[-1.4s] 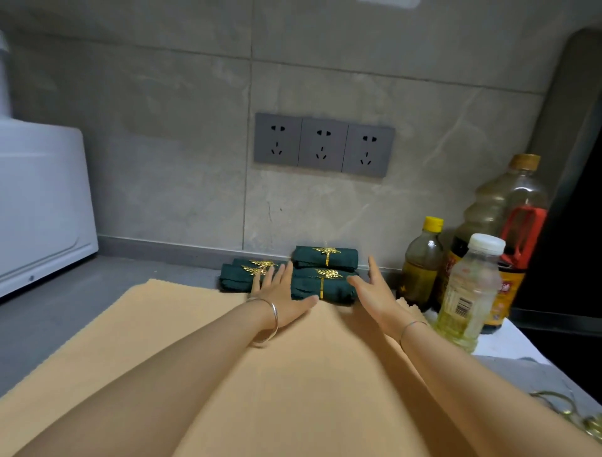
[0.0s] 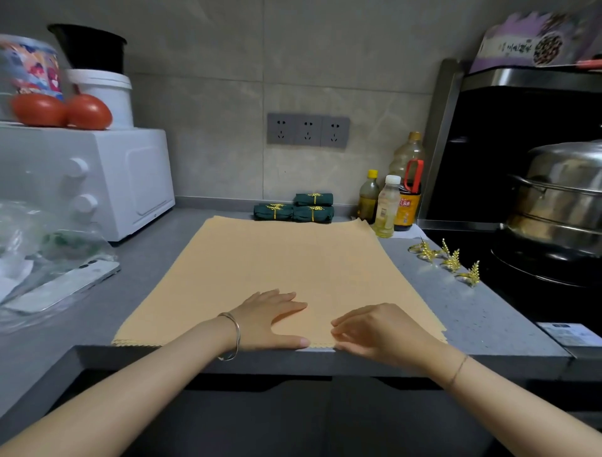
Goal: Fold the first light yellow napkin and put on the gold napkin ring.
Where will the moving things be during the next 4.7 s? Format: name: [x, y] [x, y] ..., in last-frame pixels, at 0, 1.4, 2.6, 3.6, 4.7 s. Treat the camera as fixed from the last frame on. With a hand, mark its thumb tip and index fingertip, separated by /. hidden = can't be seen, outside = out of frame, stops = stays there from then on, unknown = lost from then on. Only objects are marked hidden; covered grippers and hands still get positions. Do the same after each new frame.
light yellow cloth napkin: [287, 278] [307, 292] [300, 277] [291, 255] [295, 257]
left hand: [307, 341]/[308, 301] [243, 272]/[212, 262] [236, 229]/[236, 233] [282, 266]/[279, 252] [243, 261]/[236, 250]
right hand: [335, 340]/[332, 332] [386, 278]/[403, 288] [351, 240]/[352, 240] [290, 265]/[289, 254] [362, 265]/[365, 255]

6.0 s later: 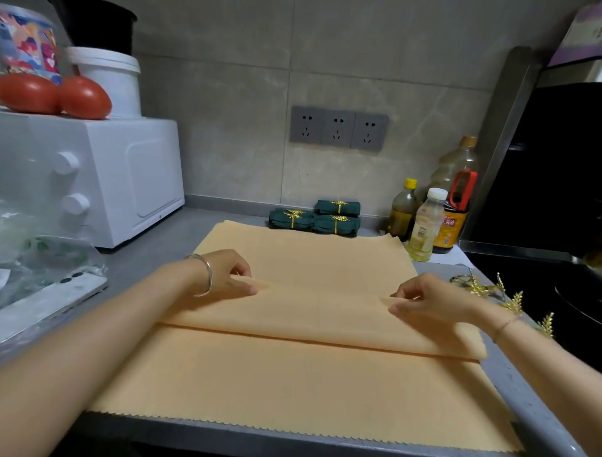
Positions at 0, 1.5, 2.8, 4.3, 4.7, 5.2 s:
light yellow cloth napkin: [320, 316] [321, 307] [327, 310] [300, 307] [308, 308] [316, 311]
left hand: [256, 290]/[241, 295] [315, 295]/[315, 278] [312, 294]/[312, 277] [231, 283]/[230, 266] [289, 291]/[292, 274] [300, 299]/[300, 278]
right hand: [390, 306]/[401, 314] [343, 287]/[336, 286] [405, 300]/[411, 296] [315, 297]/[320, 278] [315, 297]/[319, 278] [395, 307]/[404, 288]

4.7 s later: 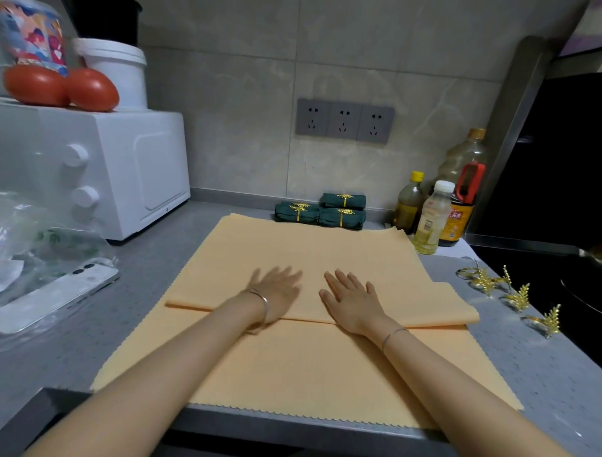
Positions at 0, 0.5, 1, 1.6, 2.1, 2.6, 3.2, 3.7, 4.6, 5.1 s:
light yellow cloth napkin: [315, 300] [323, 303] [312, 294] [310, 293] [332, 340] [348, 324] [386, 298] [377, 311] [383, 305] [383, 301]
left hand: [297, 282]/[299, 266] [308, 291]/[307, 270] [280, 282]/[289, 271] [253, 277]/[249, 275] [293, 330]/[285, 319] [348, 276]/[350, 298] [351, 295]/[335, 304] [353, 298]/[342, 314] [362, 301]/[345, 307] [382, 327]/[378, 298]
right hand: [322, 289]/[326, 270] [402, 299]/[410, 281] [310, 316]/[295, 302] [303, 321]/[289, 316] [370, 358]/[356, 351] [327, 364]/[318, 357] [414, 290]/[417, 295] [396, 286]/[404, 296] [405, 319]/[426, 317] [406, 349]/[393, 310]

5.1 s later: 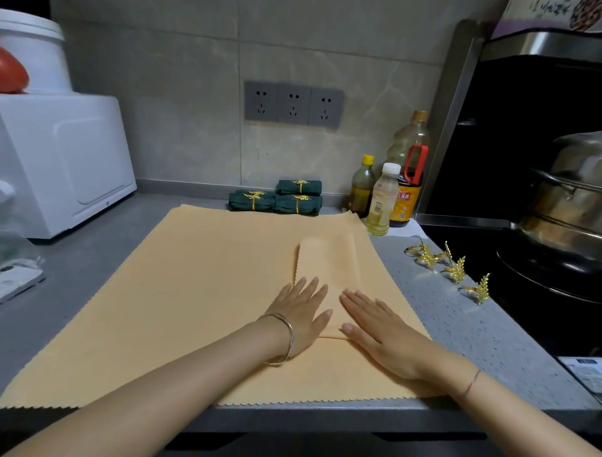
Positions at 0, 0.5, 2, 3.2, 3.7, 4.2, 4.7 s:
light yellow cloth napkin: [328, 283] [330, 285] [324, 282] [328, 285] [323, 310] stops
left hand: [328, 308]/[326, 280] [328, 337]/[322, 285] [303, 295]/[290, 291] [312, 295]/[314, 275] [312, 338]/[319, 302] [305, 282]/[302, 283] [308, 280]/[308, 266]
right hand: [345, 326]/[338, 290] [357, 314]/[337, 287] [349, 290]/[363, 283] [344, 305]/[331, 273] [351, 332]/[332, 302] [333, 285]/[334, 284] [330, 277]/[337, 276]

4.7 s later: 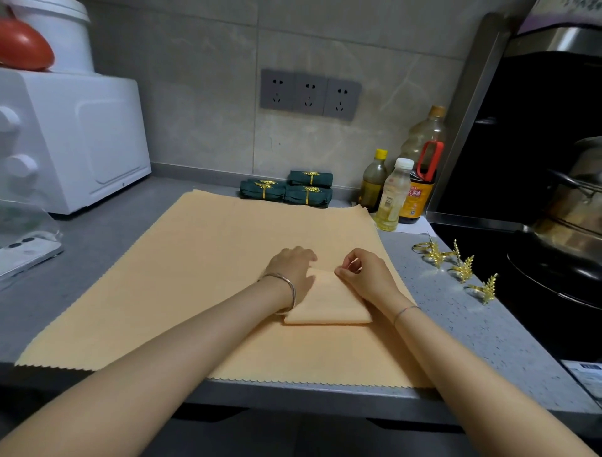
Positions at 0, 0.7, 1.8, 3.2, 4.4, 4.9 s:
light yellow cloth napkin: [327, 298] [323, 300] [322, 283] [322, 280] [314, 292] [317, 289]
left hand: [314, 269]/[315, 255] [319, 317]/[319, 283] [297, 283]/[278, 296] [317, 263]/[316, 260] [294, 287]/[293, 287] [299, 277]/[302, 273]
right hand: [335, 268]/[343, 267] [342, 313]/[330, 279] [351, 285]/[358, 297] [342, 289]/[332, 271] [345, 292]/[340, 291] [344, 286]/[352, 288]

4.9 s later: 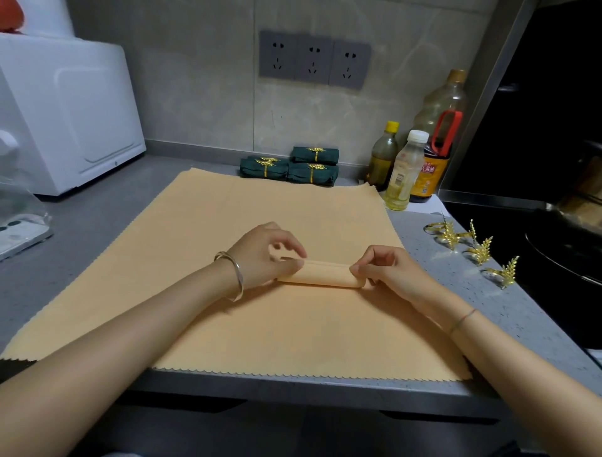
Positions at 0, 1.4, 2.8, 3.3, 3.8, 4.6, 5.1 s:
light yellow cloth napkin: [323, 274] [337, 260] [319, 228] [319, 238] [319, 243] [333, 247] [330, 245]
gold leaf napkin ring: [503, 273] [503, 273] [345, 223] [338, 233] [334, 240] stops
left hand: [303, 262]/[307, 258] [340, 263]/[340, 252] [325, 233]/[324, 222] [337, 248]/[336, 239] [331, 254]/[332, 234] [316, 259]/[319, 232] [316, 256]/[318, 235]
right hand: [353, 270]/[361, 273] [354, 254]/[349, 254] [343, 232]/[347, 216] [337, 239]/[336, 228] [340, 252]/[340, 239] [356, 259]/[358, 240] [330, 254]/[329, 233]

